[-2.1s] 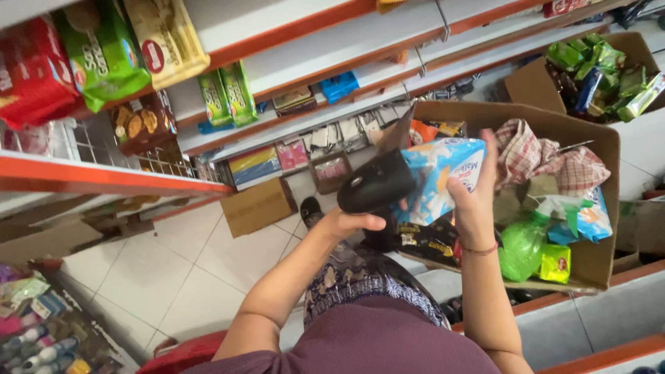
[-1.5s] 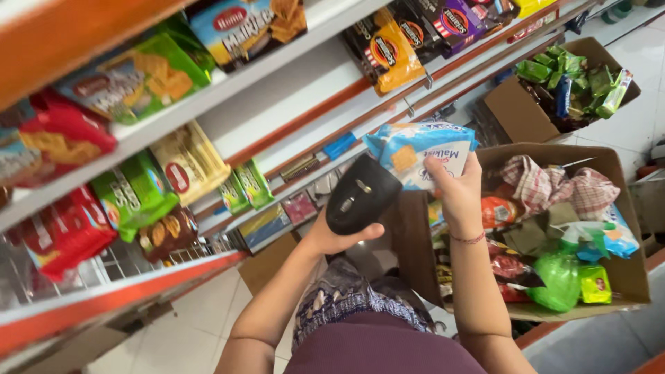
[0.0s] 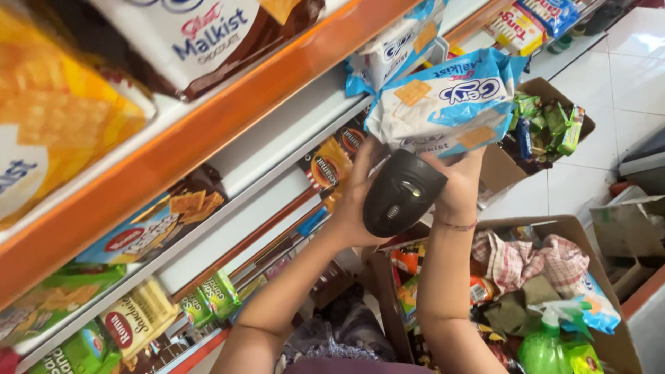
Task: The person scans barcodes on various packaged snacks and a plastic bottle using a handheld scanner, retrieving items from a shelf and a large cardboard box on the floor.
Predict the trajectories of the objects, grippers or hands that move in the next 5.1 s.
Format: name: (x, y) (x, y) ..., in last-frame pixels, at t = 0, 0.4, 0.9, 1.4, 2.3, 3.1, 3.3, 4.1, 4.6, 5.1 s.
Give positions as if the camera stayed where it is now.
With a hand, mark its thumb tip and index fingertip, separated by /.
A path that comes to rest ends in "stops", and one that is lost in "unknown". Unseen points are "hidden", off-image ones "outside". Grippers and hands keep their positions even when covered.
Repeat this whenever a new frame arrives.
black handheld barcode scanner: (401, 193) (397, 184) (390, 174) (398, 162) (408, 126) (489, 244) (517, 239) (529, 194) (535, 196) (546, 209)
blue and white Gery Malkist pack: (445, 104) (409, 90) (387, 83) (393, 70) (393, 42) hidden hidden hidden hidden hidden
blue and white Gery Malkist pack: (595, 306) (595, 306) (595, 306) (595, 306) (595, 306) (595, 306) (595, 306) (630, 231) outside outside
left hand: (408, 219)/(401, 155) (405, 208)/(394, 144) (403, 191)/(374, 127) (409, 185)/(377, 117) (432, 143)/(411, 99) (479, 257)/(487, 235) (510, 255)/(509, 242) (529, 213)/(524, 209) (535, 218)/(532, 205) (548, 228)/(550, 212)
right hand: (421, 151)/(463, 103) (440, 102)/(463, 67) (410, 100)/(420, 73) (406, 79)/(418, 66) (423, 54)/(458, 40) (515, 277)/(529, 273) (534, 276)/(546, 272) (541, 215)/(557, 218) (568, 241)/(584, 236) (575, 274)/(587, 267)

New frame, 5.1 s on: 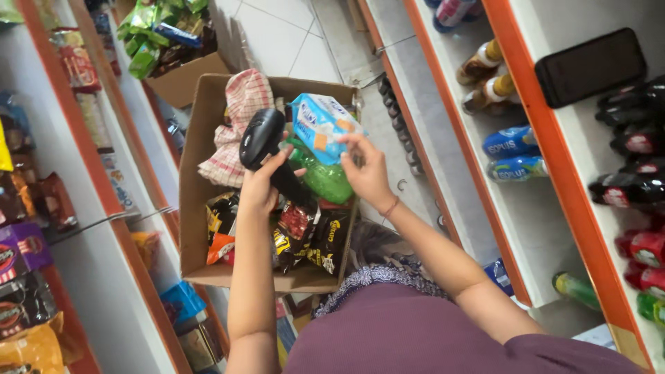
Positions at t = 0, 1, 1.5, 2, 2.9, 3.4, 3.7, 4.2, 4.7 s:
black handheld barcode scanner: (263, 140) (284, 163) (279, 170) (320, 212) (189, 285) (145, 371) outside (126, 363) (43, 266)
blue and white Gery Malkist pack: (325, 127) (330, 172) (342, 156) (310, 160) (212, 319) (158, 352) outside outside outside
left hand: (282, 154)/(275, 130) (291, 185)/(321, 159) (304, 184)/(307, 177) (334, 231)/(326, 216) (205, 307)/(220, 270) outside/(161, 333) outside/(151, 353) (171, 372)/(112, 355) (90, 277)/(28, 263)
right hand: (343, 154)/(340, 141) (379, 152)/(361, 131) (394, 155)/(371, 131) (353, 160)/(353, 132) (282, 252)/(291, 188) (212, 289)/(204, 239) (176, 319)/(159, 268) (94, 288)/(83, 278) outside

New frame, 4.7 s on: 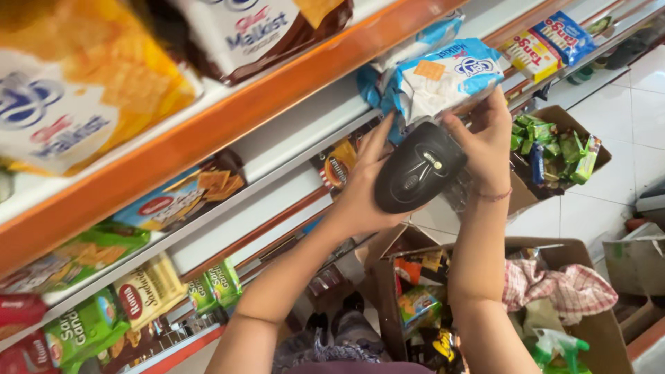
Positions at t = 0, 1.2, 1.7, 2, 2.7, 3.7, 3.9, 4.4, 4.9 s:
black handheld barcode scanner: (419, 167) (407, 167) (406, 151) (408, 135) (423, 176) (520, 263) (514, 262) (540, 268) (515, 242)
blue and white Gery Malkist pack: (442, 81) (410, 83) (410, 78) (407, 63) (402, 29) hidden hidden hidden hidden
dark Chitato chips bag: hidden hidden hidden hidden hidden (551, 281) (558, 279) (593, 263) (584, 258)
left hand: (421, 202)/(418, 156) (412, 200)/(390, 125) (408, 173)/(380, 112) (423, 160)/(386, 100) (437, 197)/(417, 144) (523, 285)/(519, 264) (515, 284)/(512, 257) (533, 299)/(546, 254) (521, 274)/(515, 248)
right hand: (441, 114)/(465, 77) (408, 94)/(445, 55) (407, 89)/(439, 51) (412, 77)/(450, 43) (449, 130)/(477, 110) (550, 297)/(563, 280) (556, 281)/(565, 281) (588, 247)/(596, 252) (589, 230)/(597, 234)

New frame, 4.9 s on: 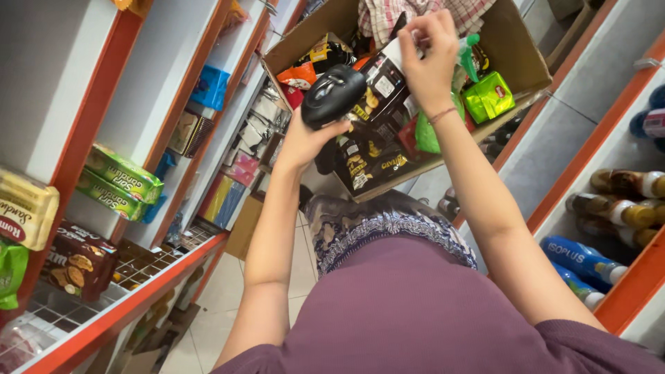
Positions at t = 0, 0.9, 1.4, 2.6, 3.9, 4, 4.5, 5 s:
black handheld barcode scanner: (332, 97) (307, 84) (302, 80) (300, 81) (317, 96) (318, 97) (302, 140) (313, 142)
dark Chitato chips bag: (384, 78) (442, 46) (369, 75) (386, 34) stops
green Roma Malkist cracker pack: (324, 105) (324, 105) (324, 105) (340, 99) (353, 105) (345, 102) (341, 103) (337, 112)
left hand: (350, 128)/(341, 102) (325, 101)/(321, 99) (323, 94)/(320, 95) (318, 93)/(318, 94) (336, 126)/(337, 107) (338, 129)/(332, 100) (321, 158)/(311, 146) (333, 163)/(323, 150)
right hand: (401, 34)/(409, 35) (424, 71)/(488, 36) (394, 98)/(374, 63) (327, 134)/(325, 133) (397, 83)/(392, 82) (395, 92)/(384, 67) (374, 111)/(382, 67) (368, 119)/(375, 82)

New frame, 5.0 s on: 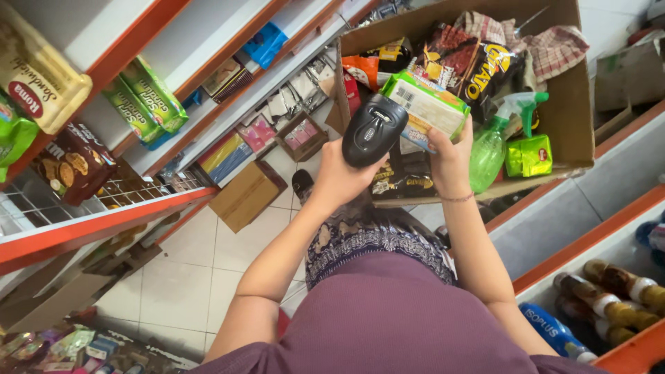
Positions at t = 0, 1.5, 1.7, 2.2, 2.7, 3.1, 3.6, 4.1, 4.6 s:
black handheld barcode scanner: (374, 131) (182, 146) (92, 140) outside outside outside outside outside outside
green Roma Malkist cracker pack: (426, 109) (238, 77) (87, 41) outside outside outside outside outside outside
left hand: (386, 158)/(379, 143) (227, 159)/(201, 132) (145, 150)/(113, 131) outside outside outside (22, 72)/outside (21, 66)/outside (22, 64)/outside
right hand: (431, 131)/(447, 100) (250, 95)/(285, 11) (120, 74)/outside outside outside outside outside outside outside

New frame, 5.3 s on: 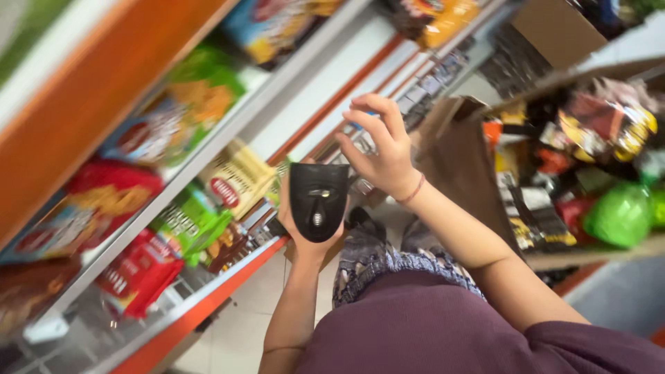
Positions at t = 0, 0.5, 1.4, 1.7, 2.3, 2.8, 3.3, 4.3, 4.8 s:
black handheld barcode scanner: (318, 199) (532, 185) (589, 195) (563, 162) (529, 142) (617, 194) (603, 189) (632, 208) (590, 222)
green Roma Malkist cracker pack: (659, 206) (659, 206) (659, 206) (659, 206) (659, 206) (622, 205) (648, 227) (616, 187) (598, 154)
green spray bottle: (620, 213) (620, 213) (635, 226) (649, 208) outside stops
left hand: (342, 194)/(320, 172) (535, 206)/(536, 182) (585, 218)/(585, 192) (564, 192)/(561, 174) (542, 161)/(522, 141) (603, 211)/(608, 189) (604, 207)/(601, 204) (620, 225)/(640, 194) (590, 248)/(590, 223)
right hand: (339, 134)/(349, 112) (551, 187)/(577, 171) (567, 222)/(615, 205) (535, 223)/(573, 183) (621, 207)/(643, 197) (631, 209)/(637, 209) (643, 233)/(652, 234) (651, 204)/(638, 183) (640, 176)/(628, 153)

